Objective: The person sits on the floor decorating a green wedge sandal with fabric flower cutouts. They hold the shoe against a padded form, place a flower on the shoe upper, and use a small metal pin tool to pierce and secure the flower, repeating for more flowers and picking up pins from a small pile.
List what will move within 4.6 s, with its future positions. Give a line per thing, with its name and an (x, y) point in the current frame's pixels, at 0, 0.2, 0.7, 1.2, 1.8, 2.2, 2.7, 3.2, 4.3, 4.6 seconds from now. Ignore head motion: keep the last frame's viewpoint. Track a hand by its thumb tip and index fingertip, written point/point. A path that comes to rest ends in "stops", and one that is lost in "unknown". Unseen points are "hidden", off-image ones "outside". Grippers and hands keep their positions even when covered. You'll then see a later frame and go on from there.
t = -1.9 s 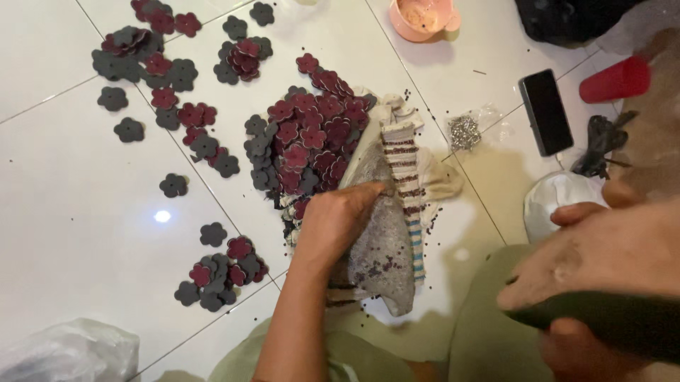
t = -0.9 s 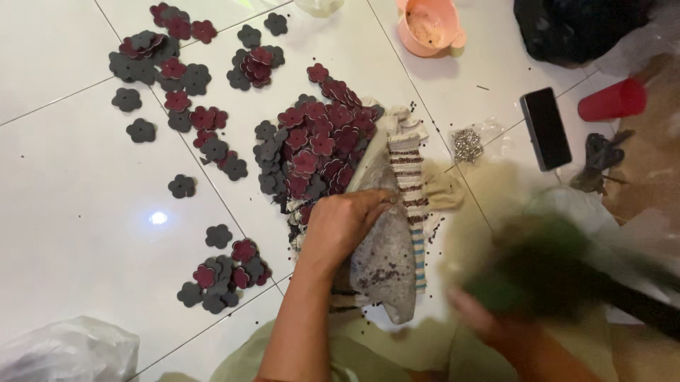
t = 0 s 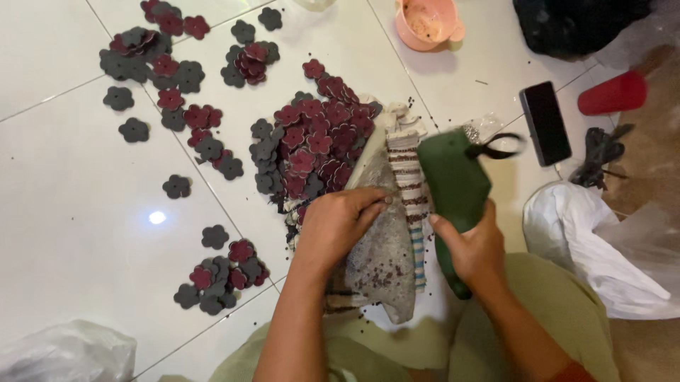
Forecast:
green shoe last with black loop: (457, 196) (443, 208) (446, 202) (446, 202) (446, 202) (446, 202) (446, 202) (446, 202) (446, 202) (439, 208)
metal hole punch rod: (386, 198) (383, 201) (369, 196) (180, 180) (102, 220) (135, 193) (336, 178) (341, 189) (371, 206) (380, 200)
maroon and gray flower cutout: (240, 250) (240, 250) (240, 250) (246, 251) (252, 251) (306, 227) (370, 200) (366, 207) hidden hidden
left hand: (381, 208)/(384, 196) (383, 206)/(388, 193) (379, 203)/(384, 188) (186, 166)/(192, 157) (102, 208)/(89, 188) (127, 184)/(124, 163) (345, 182)/(346, 182) (349, 199)/(353, 199) (367, 215)/(376, 198) (368, 210)/(381, 194)
right hand: (434, 219)/(469, 193) (438, 216)/(486, 191) (389, 207)/(408, 170) (387, 194)/(400, 158) (262, 254)/(256, 239) (263, 268)/(259, 257) (375, 203)/(377, 192) (378, 214)/(378, 199) (428, 241)/(476, 216) (410, 242)/(450, 222)

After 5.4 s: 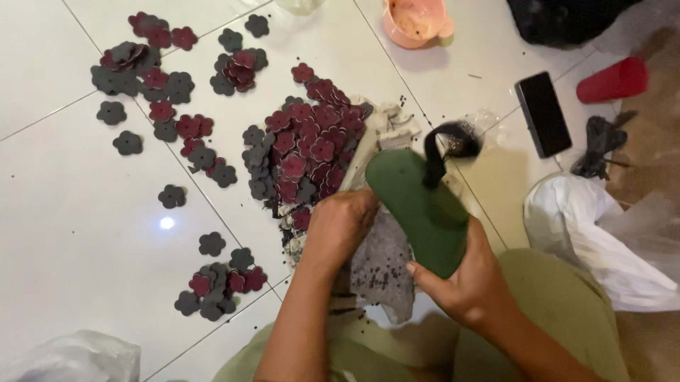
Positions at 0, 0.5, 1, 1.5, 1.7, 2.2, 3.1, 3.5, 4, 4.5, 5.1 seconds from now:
green shoe last with black loop: (420, 210) (539, 251) hidden (444, 198) (443, 200) (445, 190) stops
metal hole punch rod: (384, 193) (388, 189) (387, 191) (384, 191) (380, 193) (352, 182) (359, 201) (306, 178) (304, 167) (342, 185) (339, 186)
maroon and gray flower cutout: hidden hidden hidden hidden hidden (376, 189) (395, 195) hidden hidden hidden hidden
maroon and gray flower cutout: (361, 213) (361, 213) (361, 213) (361, 213) (361, 213) (361, 213) (361, 213) (361, 213) (377, 192) (362, 202) (358, 204)
left hand: (369, 208)/(367, 207) (375, 200)/(382, 188) (379, 200)/(384, 190) (380, 203)/(384, 191) (378, 204)/(382, 191) (362, 190)/(367, 184) (365, 204)/(370, 206) (303, 169)/(309, 163) (309, 162)/(314, 154) (351, 191)/(355, 184) (348, 195)/(350, 204)
right hand: (417, 266)/(448, 211) (454, 258)/(495, 197) (451, 271)/(473, 198) (426, 223)/(454, 208) (428, 222)/(468, 192) (396, 203)/(396, 178) (406, 198)/(412, 170) (385, 155)/(388, 124) (375, 194)/(381, 184) (381, 222)/(385, 200) (376, 225)/(379, 205)

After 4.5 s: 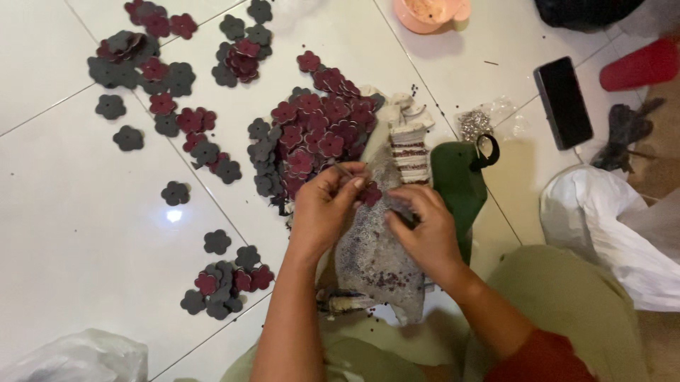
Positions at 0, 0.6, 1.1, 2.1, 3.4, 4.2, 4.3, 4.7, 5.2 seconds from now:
green shoe last with black loop: (460, 191) (460, 191) (460, 191) (544, 236) (441, 204) (606, 268) (529, 227) (461, 188) (455, 190)
metal hole punch rod: (348, 176) (345, 178) (361, 191) (389, 180) hidden (393, 183) (391, 184) (387, 183) (383, 186)
maroon and gray flower cutout: (369, 194) (366, 196) (369, 199) hidden hidden hidden hidden hidden (392, 194)
left hand: (358, 182)/(362, 175) (355, 187)/(357, 196) (367, 199)/(371, 187) (377, 192)/(385, 182) (384, 190)/(383, 189) (383, 193)/(390, 184) (384, 193)/(390, 182) (383, 192)/(384, 179) (389, 197)/(394, 181)
right hand: (389, 214)/(393, 192) (383, 218)/(387, 197) (426, 214)/(454, 189) (435, 257)/(482, 186) (452, 260)/(489, 202) (508, 280)/(538, 198) (455, 261)/(503, 179) (448, 204)/(485, 180) (399, 201)/(416, 164)

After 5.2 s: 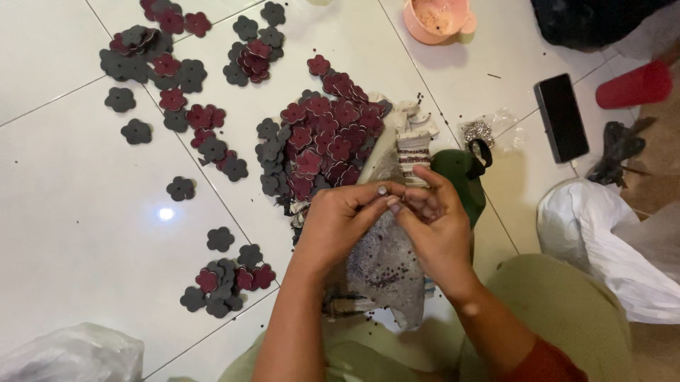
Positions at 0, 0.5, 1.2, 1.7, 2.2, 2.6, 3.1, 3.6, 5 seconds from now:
green shoe last with black loop: (460, 186) (460, 186) (460, 186) (460, 186) (460, 186) (460, 186) (460, 186) (451, 204) (619, 236)
metal hole punch rod: (384, 192) (242, 164) (299, 163) (326, 158) (350, 192) (342, 193) (352, 201) (375, 210) (404, 191)
maroon and gray flower cutout: (394, 199) (372, 201) (304, 113) stops
maroon and gray flower cutout: (220, 239) (220, 239) (239, 241) (391, 192) (374, 208) (371, 209) (372, 211) hidden hidden
left hand: (389, 203)/(394, 188) (262, 152)/(261, 140) (322, 152)/(312, 135) (334, 158)/(339, 149) (359, 201)/(356, 211) (353, 205)/(349, 217) (361, 211)/(365, 201) (375, 213)/(380, 200) (391, 200)/(400, 191)
right hand: (398, 207)/(416, 172) (391, 202)/(401, 166) (250, 244)/(243, 230) (402, 205)/(400, 189) (385, 219)/(389, 196) (372, 222)/(381, 200) (375, 225)/(383, 201) (421, 235)/(467, 214) (504, 295)/(550, 219)

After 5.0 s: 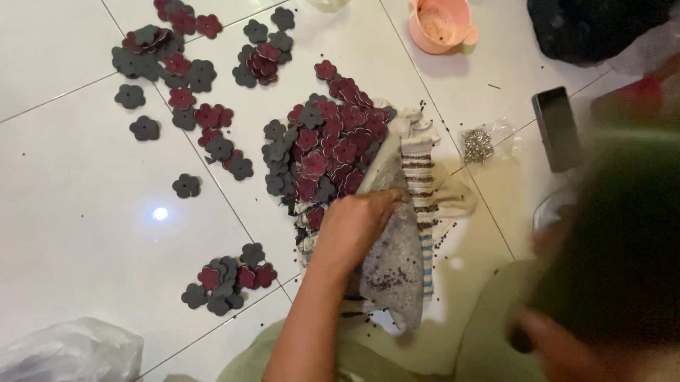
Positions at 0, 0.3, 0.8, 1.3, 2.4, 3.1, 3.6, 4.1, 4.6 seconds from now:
green shoe last with black loop: (611, 244) (434, 216) (501, 241) (501, 242) (457, 202) stops
metal hole punch rod: (403, 197) (403, 198) (403, 200) (399, 203) (351, 170) (317, 162) (292, 156) (277, 159) (354, 192)
maroon and gray flower cutout: hidden hidden hidden hidden (397, 213) (281, 92) stops
maroon and gray flower cutout: (252, 254) (252, 254) (252, 254) (252, 254) (252, 254) (252, 254) (252, 263) (332, 229) (381, 210)
left hand: (390, 207)/(398, 197) (388, 205)/(383, 203) (386, 208)/(383, 207) (387, 213)/(385, 211) (370, 174)/(367, 170) (389, 163)/(386, 144) (301, 149)/(304, 129) (273, 155)/(280, 136) (361, 196)/(357, 207)
right hand: (499, 302)/(545, 228) (434, 272)/(464, 224) (427, 262)/(474, 205) (441, 281)/(478, 224) (410, 219)/(422, 189) (284, 255)/(265, 237) (264, 251)/(262, 247) (338, 238)/(337, 227) (386, 235)/(386, 210)

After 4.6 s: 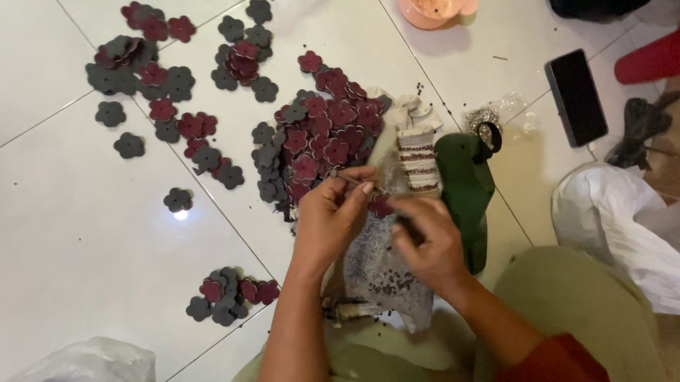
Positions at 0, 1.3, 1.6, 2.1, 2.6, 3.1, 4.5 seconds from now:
green shoe last with black loop: (465, 191) (465, 191) (463, 188) (474, 187) (427, 205) (427, 206) (637, 221)
metal hole punch rod: (358, 183) (366, 202) (379, 205) (399, 194) hidden hidden (414, 191)
left hand: (366, 186)/(363, 198) (376, 211)/(379, 197) (385, 213)/(387, 196) (391, 201)/(398, 190) (390, 202)/(381, 205) (397, 201)/(381, 205) (404, 203)/(408, 190)
right hand: (396, 224)/(394, 199) (388, 230)/(398, 201) (438, 212)/(495, 186) (455, 210)/(511, 176) (448, 262)/(478, 203) (436, 258)/(468, 200) (498, 276)/(533, 201)

